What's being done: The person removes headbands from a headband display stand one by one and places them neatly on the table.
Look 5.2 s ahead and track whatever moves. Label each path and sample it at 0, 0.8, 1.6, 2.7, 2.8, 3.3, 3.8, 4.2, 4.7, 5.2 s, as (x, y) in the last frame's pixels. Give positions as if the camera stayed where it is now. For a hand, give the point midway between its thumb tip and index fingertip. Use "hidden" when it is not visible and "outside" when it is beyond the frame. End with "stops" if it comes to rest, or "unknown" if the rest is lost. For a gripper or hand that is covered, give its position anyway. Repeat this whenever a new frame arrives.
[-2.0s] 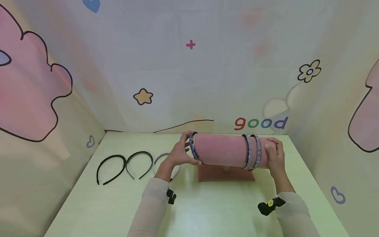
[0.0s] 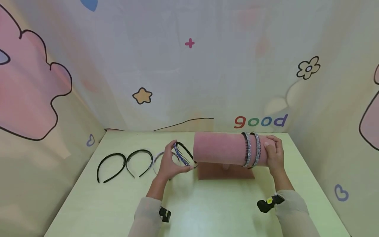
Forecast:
blue rhinestone toothed headband: (184, 155) (178, 165) (166, 180) (155, 194) (156, 194) (159, 199) (161, 198) (162, 196) stops
left hand: (187, 150) (181, 158) (171, 166) (163, 177) (164, 177) (167, 181) (168, 181) (168, 179) (168, 177) (168, 176)

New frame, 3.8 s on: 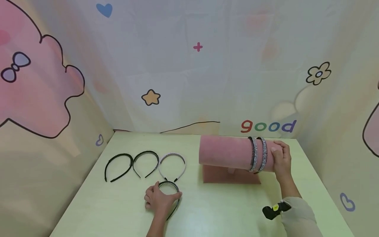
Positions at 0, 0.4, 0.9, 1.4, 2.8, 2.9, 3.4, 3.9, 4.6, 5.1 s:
left hand: (173, 182) (173, 181) (173, 178) (173, 178) (189, 157) (191, 155) (204, 146) (223, 145) (241, 136) (246, 135)

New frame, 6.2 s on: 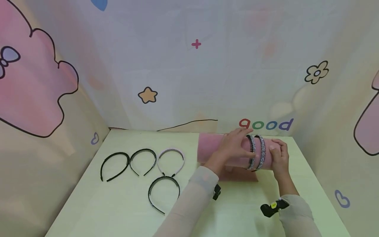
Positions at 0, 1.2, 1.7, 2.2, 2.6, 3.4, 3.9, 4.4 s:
silver rhinestone toothed headband: (252, 153) (252, 152) (250, 153) (246, 152) (241, 151) (234, 151) (228, 150) (221, 150)
left hand: (253, 140) (252, 146) (251, 147) (246, 147) (243, 146) (236, 146) (231, 144) (224, 144)

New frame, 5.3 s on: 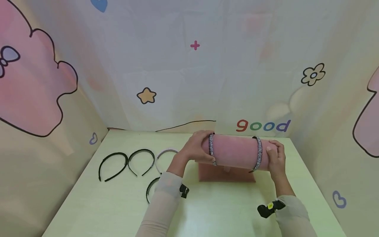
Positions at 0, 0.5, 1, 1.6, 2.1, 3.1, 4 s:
silver rhinestone toothed headband: (212, 149) (210, 148) (208, 148) (205, 148) (203, 146) (199, 146) (190, 148)
left hand: (215, 143) (214, 145) (212, 144) (210, 143) (208, 142) (204, 142) (196, 143)

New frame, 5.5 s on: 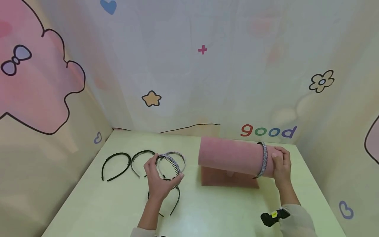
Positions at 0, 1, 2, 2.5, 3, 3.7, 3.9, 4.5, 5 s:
silver rhinestone toothed headband: (168, 169) (134, 183) (130, 192) (132, 194) stops
left hand: (173, 160) (142, 170) (139, 178) (141, 180) (142, 180) (142, 178) (141, 178) (142, 172) (146, 166)

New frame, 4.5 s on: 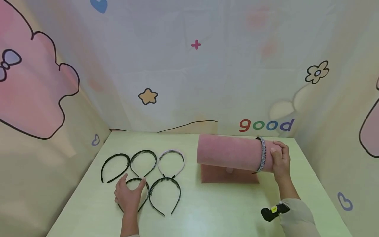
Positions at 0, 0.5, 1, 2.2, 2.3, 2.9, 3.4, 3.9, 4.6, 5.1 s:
left hand: (142, 172) (146, 166) (159, 158) (197, 145) (200, 145) (213, 143) (221, 141) (230, 139) (241, 139) (246, 140)

